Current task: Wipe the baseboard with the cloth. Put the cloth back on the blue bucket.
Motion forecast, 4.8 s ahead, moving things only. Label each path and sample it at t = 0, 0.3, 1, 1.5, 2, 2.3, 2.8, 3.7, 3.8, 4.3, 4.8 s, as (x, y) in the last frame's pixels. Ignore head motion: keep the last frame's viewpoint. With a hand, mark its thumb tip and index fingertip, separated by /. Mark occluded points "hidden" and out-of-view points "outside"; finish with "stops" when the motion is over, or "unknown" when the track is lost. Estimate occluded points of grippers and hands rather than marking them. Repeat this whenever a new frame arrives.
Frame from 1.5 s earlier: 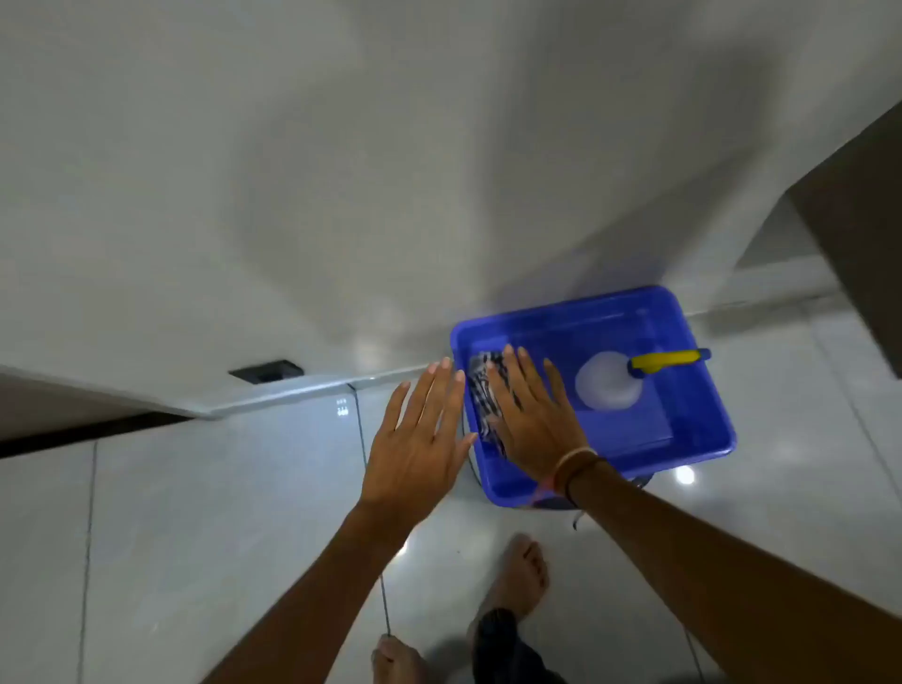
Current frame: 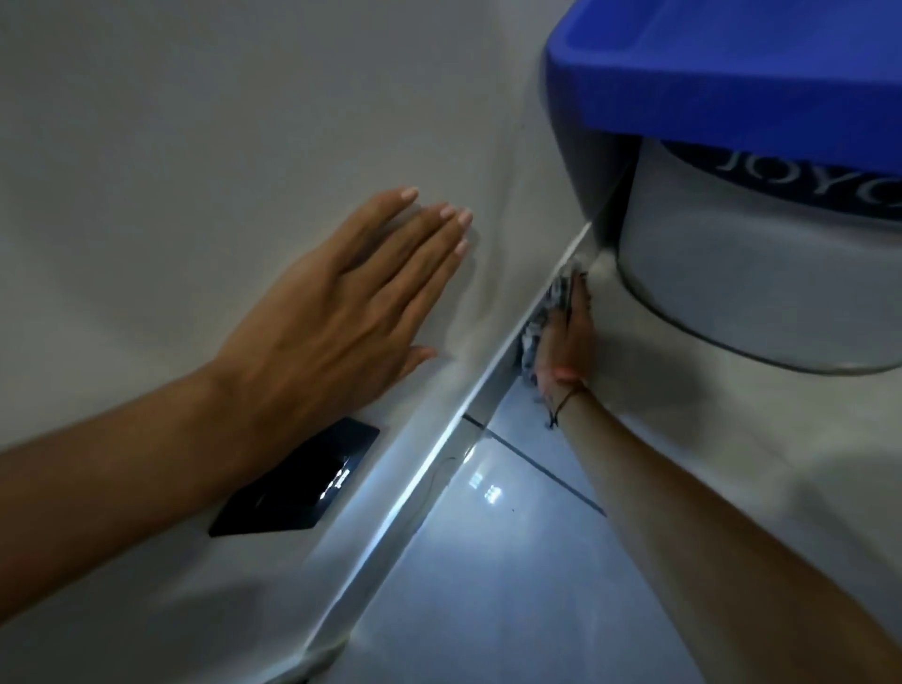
checkered cloth: (543, 322) (464, 438) (485, 410) (419, 523) (383, 582) (388, 573) (342, 640) (325, 665) outside (497, 419) hidden
left hand: (443, 328)/(461, 208) (427, 336)/(461, 231) (426, 324)/(462, 227) (432, 325)/(460, 229) (252, 564)/(184, 481) (223, 582)/(155, 523) (222, 575)/(149, 520) (229, 570)/(161, 509) (243, 565)/(163, 506) (314, 576)/(224, 478) unknown
right hand: (555, 305)/(572, 279) (457, 441)/(496, 385) (484, 363)/(530, 344) (416, 486)/(455, 429) (353, 574)/(407, 510) (365, 557)/(407, 496) (312, 631)/(365, 546) outside/(351, 590) outside/(321, 630) (511, 375)/(506, 357) unknown

